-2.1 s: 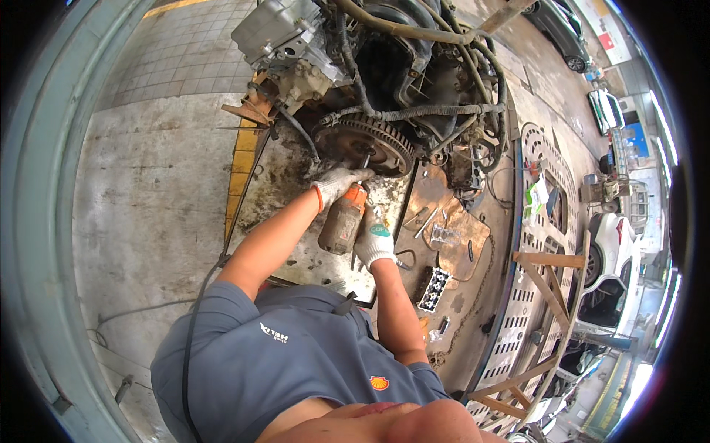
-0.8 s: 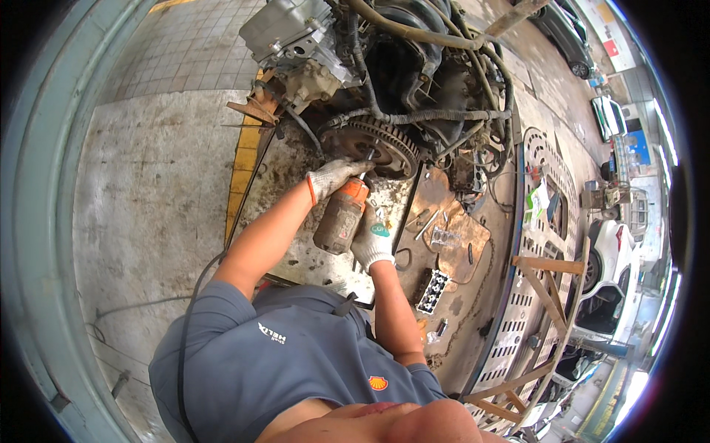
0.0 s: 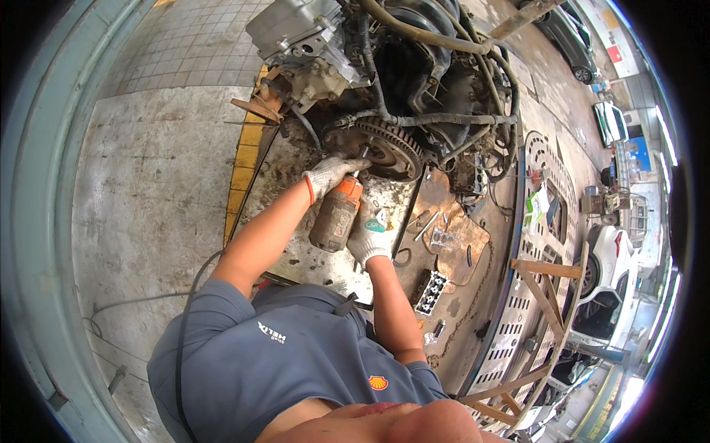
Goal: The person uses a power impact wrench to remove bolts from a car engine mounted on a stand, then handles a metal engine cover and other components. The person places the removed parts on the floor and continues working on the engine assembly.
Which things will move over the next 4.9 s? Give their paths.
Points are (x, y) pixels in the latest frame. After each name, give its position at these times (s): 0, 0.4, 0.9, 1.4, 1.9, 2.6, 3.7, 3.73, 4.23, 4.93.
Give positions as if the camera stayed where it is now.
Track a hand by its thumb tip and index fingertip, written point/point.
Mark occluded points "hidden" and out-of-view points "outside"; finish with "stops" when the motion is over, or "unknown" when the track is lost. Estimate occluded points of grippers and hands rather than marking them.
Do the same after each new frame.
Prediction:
orange and grey impact wrench: (336, 214) (336, 213) (334, 220) (332, 212) (338, 219) (340, 219) (350, 219) stops
long silver socket bit: (361, 164) (362, 163) (356, 171) (356, 167) (362, 172) (363, 173) (374, 171) stops
left hand: (369, 162)/(367, 166) (370, 165)/(365, 169) (366, 171)/(358, 175) (360, 163)/(363, 168) (366, 175)/(365, 176) (368, 175)/(368, 178) (382, 168)/(386, 173) (381, 167)/(386, 173) (379, 165)/(382, 167) (378, 163)/(381, 164)

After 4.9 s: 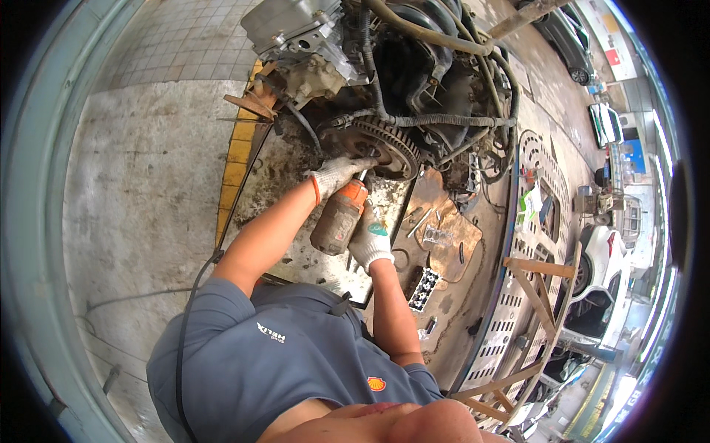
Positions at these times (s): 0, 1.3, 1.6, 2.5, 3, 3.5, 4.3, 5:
orange and grey impact wrench: (339, 218) (326, 212) (325, 211) (331, 215) (332, 219) (302, 266) (326, 198) (306, 184)
long silver socket bit: (365, 171) (349, 168) (349, 168) (355, 169) (352, 170) (260, 185) hidden hidden
left hand: (373, 162)/(376, 163) (359, 158)/(352, 162) (356, 156)/(361, 160) (358, 159)/(363, 168) (366, 168)/(361, 171) (271, 182)/(278, 185) (312, 193)/(290, 192) (295, 176)/(282, 173)
right hand: (345, 232)/(360, 204) (336, 230)/(350, 200) (336, 227)/(350, 201) (339, 232)/(352, 204) (348, 231)/(355, 206) (324, 261)/(317, 242) (344, 194)/(333, 177) (330, 181)/(326, 166)

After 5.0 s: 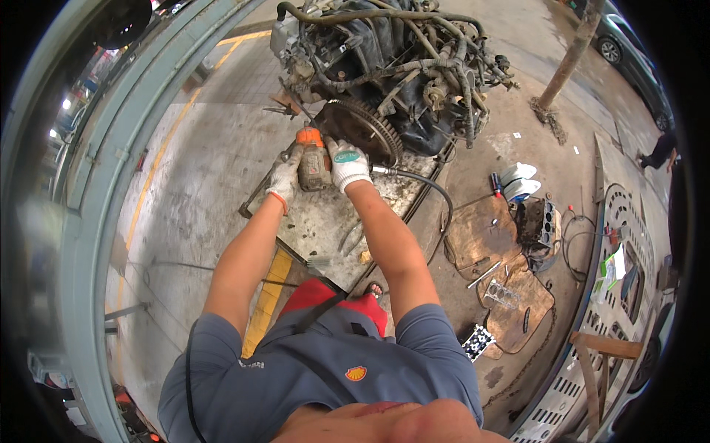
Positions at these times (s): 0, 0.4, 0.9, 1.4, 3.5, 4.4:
orange and grey impact wrench: (313, 159) (293, 154) (292, 159) (324, 184) hidden hidden
left hand: (299, 147)/(300, 151) (277, 146)/(278, 149) (276, 149)/(278, 154) (303, 177)/(299, 172) (371, 297)/(367, 285) (328, 433)/(336, 429)
right hand: (333, 160)/(332, 149) (313, 157)/(312, 143) (313, 157)/(313, 147) (337, 192)/(343, 161) (262, 390)/(259, 385) (246, 407)/(246, 403)

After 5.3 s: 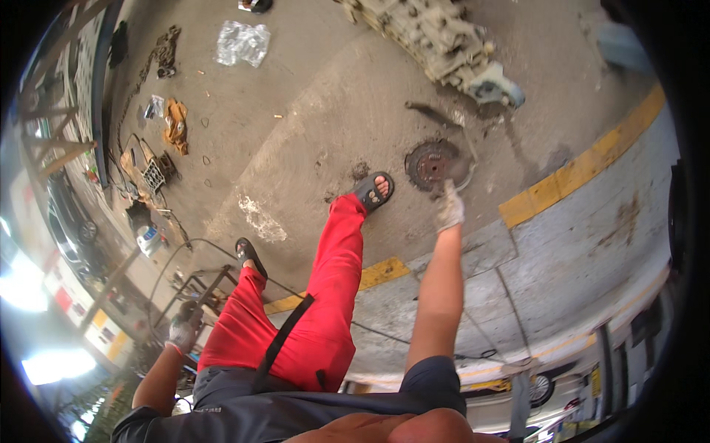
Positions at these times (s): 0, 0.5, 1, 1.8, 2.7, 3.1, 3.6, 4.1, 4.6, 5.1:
curved metal engine cover plate: (461, 135) (178, 243) (119, 256) (130, 295) (135, 301) (129, 286) (123, 281) (137, 291) (147, 302) (142, 281)
left hand: (199, 311)/(196, 305) (173, 292)/(178, 280) (133, 311)/(141, 305) (147, 344)/(151, 338) (145, 332)/(148, 328) (130, 310)/(131, 306) (124, 294)/(125, 290) (136, 299)/(136, 297) (146, 303)/(146, 302) (142, 286)/(142, 285)
right hand: (446, 181)/(438, 184) (247, 298)/(250, 293) (129, 294)/(136, 287) (109, 279)/(113, 271) (115, 295)/(116, 289) (111, 268)/(114, 264) (108, 242)/(109, 239) (121, 242)/(122, 238) (114, 244)/(115, 242) (119, 269)/(120, 269)

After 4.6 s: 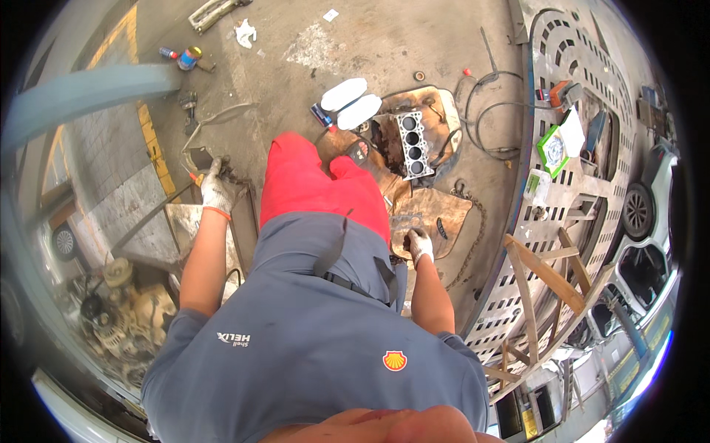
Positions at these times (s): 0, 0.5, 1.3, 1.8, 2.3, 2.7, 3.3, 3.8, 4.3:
curved metal engine cover plate: (213, 122) (281, 19) (402, 56) (402, 314) (361, 315) (371, 340) (364, 361) (357, 378) (370, 391)
left hand: (219, 159)/(224, 160) (266, 42)/(270, 43) (348, 62)/(343, 68) (361, 271)/(355, 259) (370, 302)/(372, 295) (383, 333)/(384, 325) (373, 363)/(375, 357) (363, 388)/(360, 384) (375, 402)/(374, 398)
right hand: (411, 230)/(409, 230) (365, 234)/(362, 235) (309, 223)/(308, 222) (318, 284)/(319, 268) (314, 297)/(311, 290) (324, 329)/(320, 321) (332, 350)/(331, 344) (328, 369)/(324, 363) (342, 384)/(343, 382)

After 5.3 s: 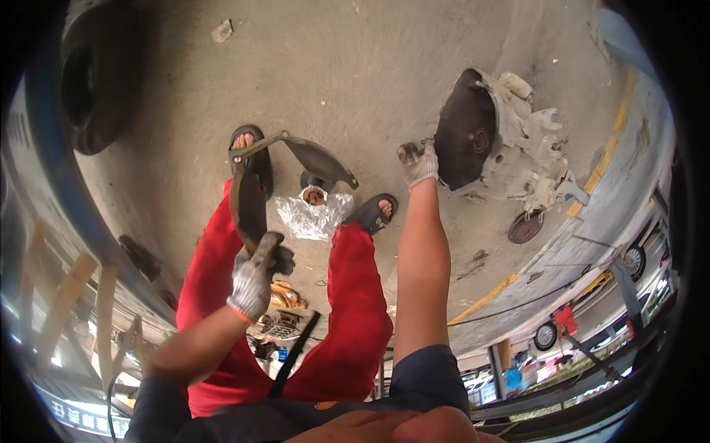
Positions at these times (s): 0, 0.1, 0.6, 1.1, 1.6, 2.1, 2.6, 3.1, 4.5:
curved metal engine cover plate: (277, 144) (272, 132) (281, 115) (569, 358) outside outside outside (422, 432) outside
left hand: (275, 234)/(283, 239) (260, 230)/(272, 235) (256, 224)/(270, 227) outside/(384, 428) outside outside outside (434, 427)/(433, 422) (400, 432)/(398, 431)
right hand: (427, 142)/(419, 146) (432, 139)/(422, 139) (359, 177)/(350, 174) (386, 391)/(384, 394) (418, 426)/(423, 419) outside outside (432, 440)/(433, 436) outside

